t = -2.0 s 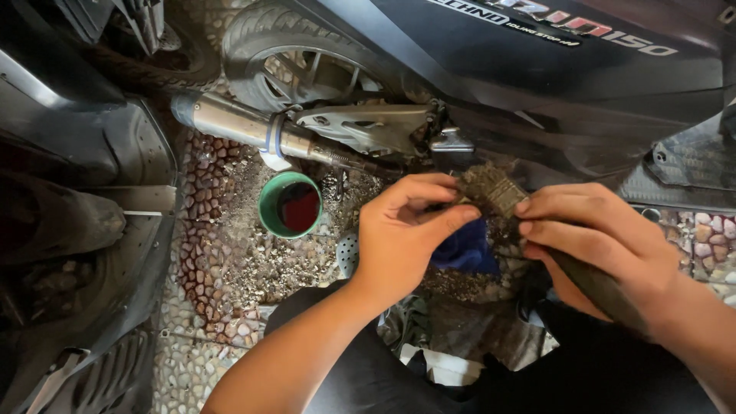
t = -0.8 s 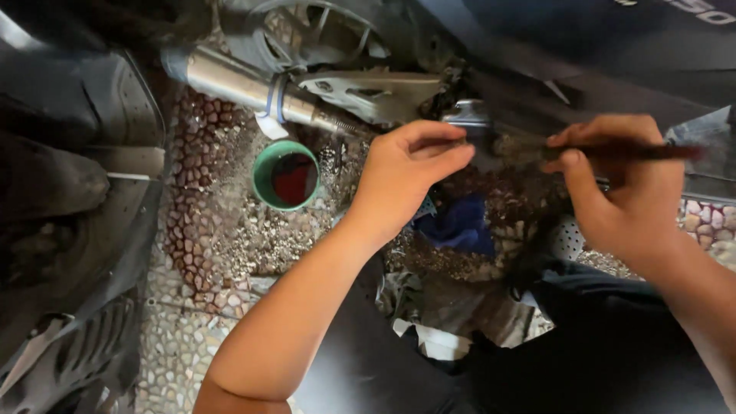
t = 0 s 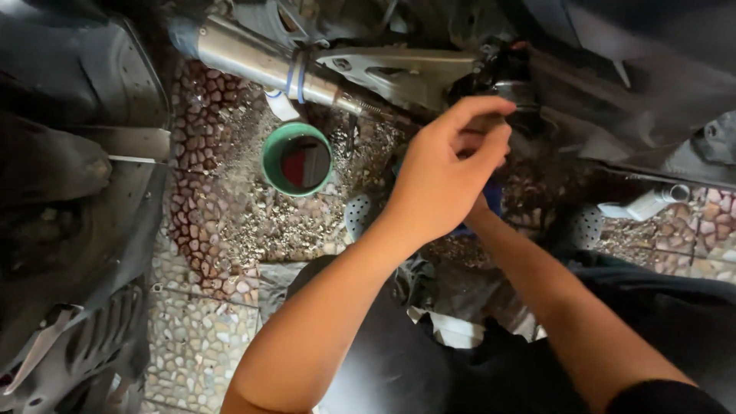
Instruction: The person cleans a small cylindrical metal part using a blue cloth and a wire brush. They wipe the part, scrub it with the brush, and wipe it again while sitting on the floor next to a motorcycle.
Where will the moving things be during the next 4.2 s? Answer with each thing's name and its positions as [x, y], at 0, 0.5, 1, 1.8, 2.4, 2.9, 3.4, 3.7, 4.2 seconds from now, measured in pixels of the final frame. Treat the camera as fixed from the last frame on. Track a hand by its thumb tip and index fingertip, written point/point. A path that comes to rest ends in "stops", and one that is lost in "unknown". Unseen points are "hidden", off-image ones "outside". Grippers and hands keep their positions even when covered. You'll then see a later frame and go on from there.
small cylindrical metal part: [507, 119] [499, 114] [497, 116] [529, 145] [558, 171] [579, 176] [583, 194] [587, 192] [615, 162]
blue cloth: [489, 201] [489, 201] [479, 198] [465, 215] [581, 253] outside outside outside hidden
left hand: [506, 136]/[511, 110] [505, 126]/[510, 102] [506, 126]/[510, 104] [495, 127]/[507, 114] [549, 189]/[564, 145] [568, 199]/[580, 169] [575, 220]/[589, 174] [535, 170]/[550, 150] [502, 144]/[507, 136]
right hand: [455, 178]/[453, 164] [434, 196]/[433, 179] [475, 212]/[484, 184] [497, 211]/[491, 214] [578, 146]/[570, 177] [631, 151]/[560, 152] [597, 196]/[555, 169] [629, 192]/[569, 176] [653, 169]/[601, 137]

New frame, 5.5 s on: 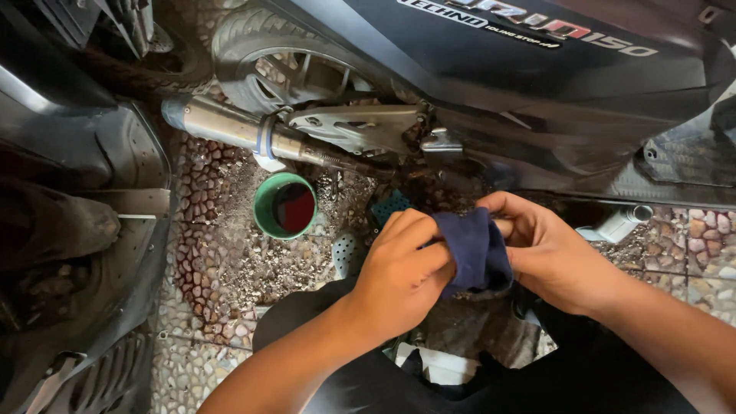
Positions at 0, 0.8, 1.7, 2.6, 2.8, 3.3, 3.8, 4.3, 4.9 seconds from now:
left hand: [452, 270]/[462, 256] [453, 272]/[468, 239] [448, 250]/[462, 237] [452, 253]/[464, 238] [452, 257]/[463, 245] [445, 259]/[467, 231] [460, 260]/[461, 242] [444, 267]/[460, 252] [453, 262]/[467, 244]
right hand: [486, 253]/[474, 221] [489, 255]/[491, 224] [488, 241]/[470, 218] [488, 250]/[465, 234] [491, 258]/[468, 245] [486, 242]/[465, 228] [483, 244]/[471, 228] [490, 244]/[479, 236] [492, 248]/[491, 235]

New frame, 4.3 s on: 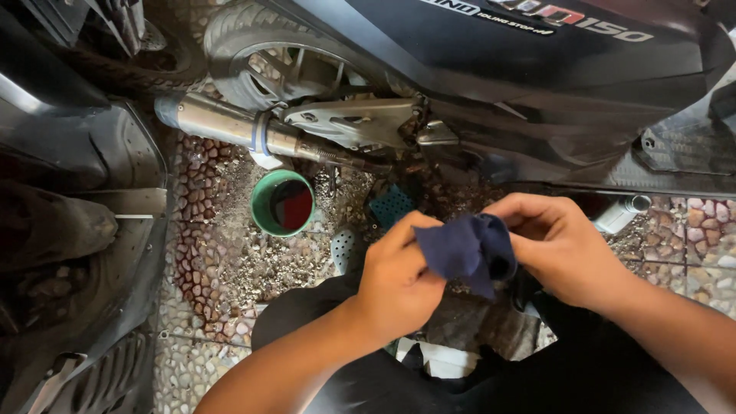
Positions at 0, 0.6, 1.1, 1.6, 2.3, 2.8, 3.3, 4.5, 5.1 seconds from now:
blue cloth: [467, 250] [471, 250] [465, 243] [463, 246] [464, 231] [473, 232] [474, 237] [489, 206] [495, 217]
left hand: [445, 261]/[461, 245] [453, 255]/[468, 237] [461, 260]/[473, 236] [440, 260]/[456, 234] [452, 236]/[459, 219] [456, 243]/[462, 218] [462, 247]/[464, 219] [473, 231]/[480, 199] [467, 227]/[474, 202]
right hand: [491, 238]/[480, 230] [492, 242]/[492, 229] [487, 242]/[505, 229] [476, 246]/[487, 232] [487, 217]/[479, 199] [490, 231]/[472, 210] [479, 228]/[470, 221] [498, 213]/[477, 200] [491, 219]/[479, 205]

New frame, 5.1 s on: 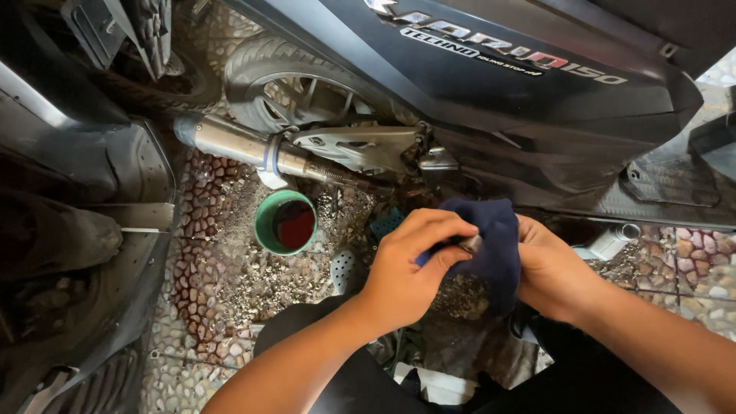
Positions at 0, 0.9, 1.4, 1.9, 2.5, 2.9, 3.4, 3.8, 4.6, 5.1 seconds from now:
small cylindrical metal part: [471, 243] [466, 232] [468, 241] [468, 239] [466, 239] [468, 231] [467, 227] [467, 230] [456, 220] [468, 243]
blue cloth: [490, 245] [487, 235] [479, 238] [479, 241] [476, 239] [482, 247] [480, 246] [483, 241] [485, 231] [475, 240]
left hand: [464, 254]/[469, 230] [462, 244]/[463, 220] [460, 250]/[469, 228] [462, 246]/[468, 224] [461, 247]/[468, 229] [460, 239]/[466, 220] [458, 236]/[468, 211] [465, 245]/[468, 218] [442, 224]/[455, 210] [459, 251]/[468, 239]
right hand: [486, 247]/[474, 233] [497, 234]/[484, 219] [494, 245]/[477, 227] [491, 251]/[476, 230] [487, 249]/[468, 229] [493, 232]/[471, 227] [494, 228]/[468, 220] [495, 234]/[479, 224] [504, 227]/[495, 220] [486, 256]/[482, 243]

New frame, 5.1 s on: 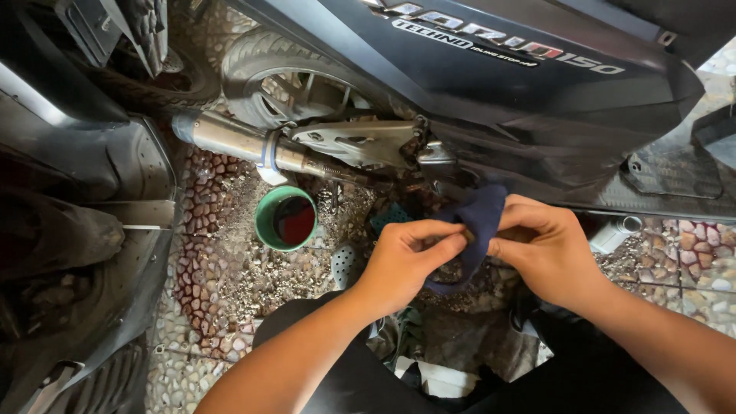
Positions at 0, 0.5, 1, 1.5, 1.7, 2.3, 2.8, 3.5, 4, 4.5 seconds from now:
small cylindrical metal part: [467, 236] [467, 232] [457, 223] [466, 237] [472, 234] [478, 223] [479, 227] [481, 232] [461, 234] [446, 219]
blue cloth: [474, 232] [483, 230] [499, 211] [469, 258] [469, 262] [460, 235] [467, 243] [484, 229] [483, 249] [518, 230]
left hand: [457, 243]/[467, 232] [454, 233]/[465, 221] [447, 228]/[460, 211] [463, 252]/[458, 217] [464, 246]/[451, 204] [424, 225]/[444, 216] [452, 256]/[452, 240] [472, 262]/[466, 210] [459, 248]/[460, 205] [431, 224]/[443, 190]
right hand: [485, 248]/[481, 235] [497, 226]/[487, 216] [520, 212]/[512, 200] [487, 235]/[471, 217] [491, 241]/[475, 223] [500, 221]/[495, 215] [489, 244]/[486, 238] [493, 232]/[481, 215] [489, 234]/[472, 220] [506, 226]/[498, 200]

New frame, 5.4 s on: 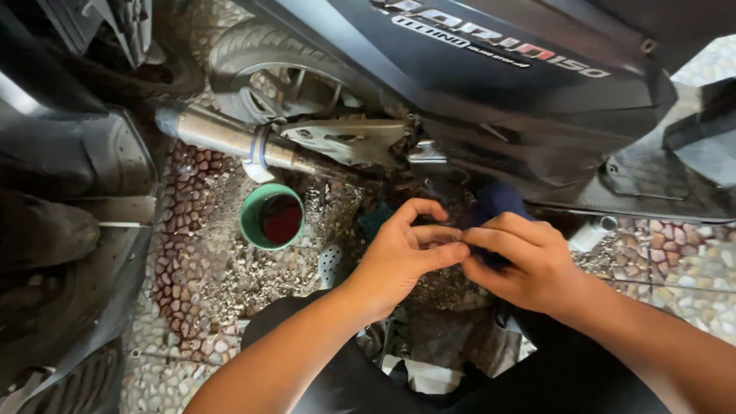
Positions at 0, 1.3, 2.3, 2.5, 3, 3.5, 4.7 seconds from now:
small cylindrical metal part: [466, 244] [480, 261] [486, 273] [483, 274] [486, 277] [480, 272] [465, 199]
blue cloth: [500, 207] [495, 215] [501, 226] [501, 227] [500, 226] [499, 229] [472, 175]
left hand: [457, 248]/[447, 216] [480, 280]/[469, 219] [479, 295]/[486, 229] [480, 299]/[484, 229] [481, 301]/[488, 233] [478, 295]/[484, 229] [458, 201]/[463, 149]
right hand: [465, 256]/[469, 236] [476, 270]/[484, 254] [477, 281]/[493, 266] [472, 286]/[490, 268] [473, 287]/[492, 273] [470, 285]/[489, 268] [461, 208]/[463, 194]

